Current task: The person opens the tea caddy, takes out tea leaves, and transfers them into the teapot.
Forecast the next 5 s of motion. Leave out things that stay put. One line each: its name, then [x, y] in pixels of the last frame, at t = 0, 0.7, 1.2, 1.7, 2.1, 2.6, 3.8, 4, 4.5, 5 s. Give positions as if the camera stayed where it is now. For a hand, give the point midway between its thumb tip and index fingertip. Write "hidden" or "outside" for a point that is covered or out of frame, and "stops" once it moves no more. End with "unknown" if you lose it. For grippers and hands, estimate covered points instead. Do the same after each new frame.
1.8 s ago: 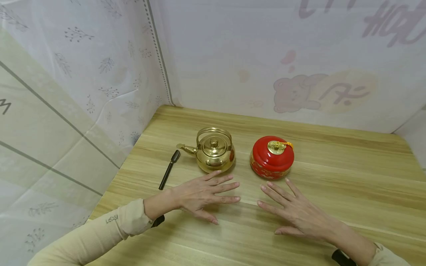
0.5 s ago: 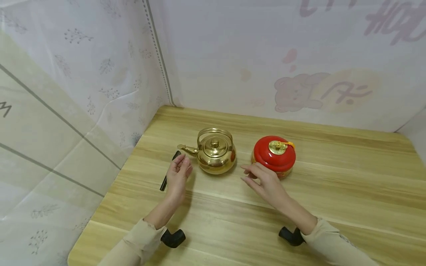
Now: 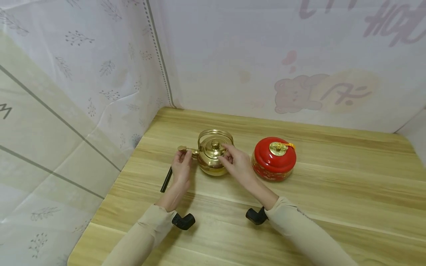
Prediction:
gold teapot lid: [215, 148] [214, 148] [214, 148] [214, 147] [213, 148] [213, 148] [213, 148] [217, 157] [228, 183] [228, 190]
right hand: [214, 151] [209, 143] [209, 143] [209, 144] [209, 144] [209, 144] [209, 146] [212, 156] [223, 183] [223, 190]

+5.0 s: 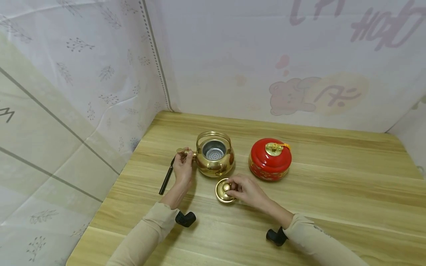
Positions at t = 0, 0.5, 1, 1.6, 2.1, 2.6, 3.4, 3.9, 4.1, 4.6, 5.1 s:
gold teapot lid: [226, 190] [226, 195] [226, 196] [230, 197] stops
left hand: [184, 151] [183, 150] [183, 150] [171, 157] [196, 166] [238, 163] [253, 156] stops
right hand: [221, 191] [221, 195] [222, 195] [237, 182] [266, 162] [280, 150] [273, 147] [270, 148] stops

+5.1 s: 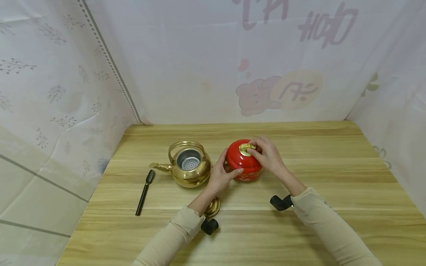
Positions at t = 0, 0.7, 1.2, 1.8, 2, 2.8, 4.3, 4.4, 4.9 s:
red tea caddy lid with yellow tassel: [245, 151] [251, 149] [280, 151] [290, 163] [289, 165] [288, 174] [288, 178] stops
left hand: [230, 159] [230, 159] [230, 158] [229, 159] [230, 159] [229, 159] [218, 171] [213, 176] [178, 189]
right hand: [244, 149] [251, 145] [281, 147] [292, 160] [290, 163] [289, 172] [278, 154] [272, 153] [254, 154]

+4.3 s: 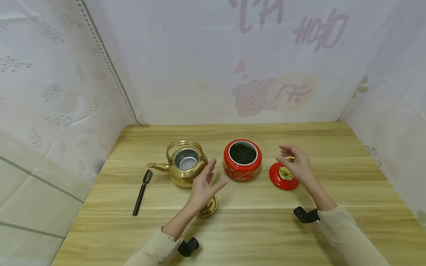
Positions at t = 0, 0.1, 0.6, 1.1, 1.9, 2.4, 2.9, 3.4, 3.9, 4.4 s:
dark wooden tea scoop: [142, 192] [142, 192] [142, 192] [142, 192] [142, 192] [138, 193] [137, 202] [188, 176] [225, 157] [230, 153]
left hand: [215, 170] [211, 175] [176, 188] [135, 194] [130, 205] [125, 209] [123, 209] [171, 183] [214, 158] [224, 154]
right hand: [274, 153] [268, 152] [251, 153] [246, 154] stops

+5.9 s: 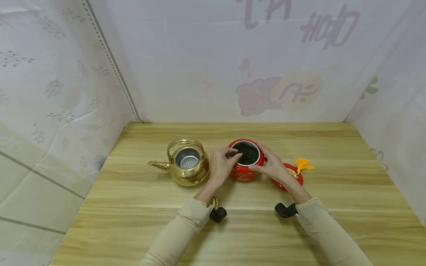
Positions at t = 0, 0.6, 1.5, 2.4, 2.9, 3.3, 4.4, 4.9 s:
dark wooden tea scoop: [236, 154] [232, 155] [222, 159] [169, 169] [167, 167] [170, 165] [164, 165] [204, 161]
left hand: [234, 153] [229, 155] [208, 161] [150, 175] [152, 170] [158, 165] [149, 165] [190, 160]

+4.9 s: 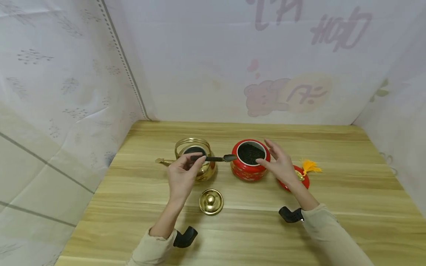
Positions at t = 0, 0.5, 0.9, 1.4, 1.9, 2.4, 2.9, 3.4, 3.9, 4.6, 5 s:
dark wooden tea scoop: [211, 159] [237, 153] [239, 151] [241, 153] [239, 152] [238, 154] [236, 155] [230, 155] [215, 155] [174, 164] [171, 163]
left hand: [198, 157] [230, 150] [234, 150] [240, 152] [239, 152] [235, 152] [225, 154] [217, 154] [196, 157] [154, 167] [150, 166]
right hand: [255, 150] [258, 158] stops

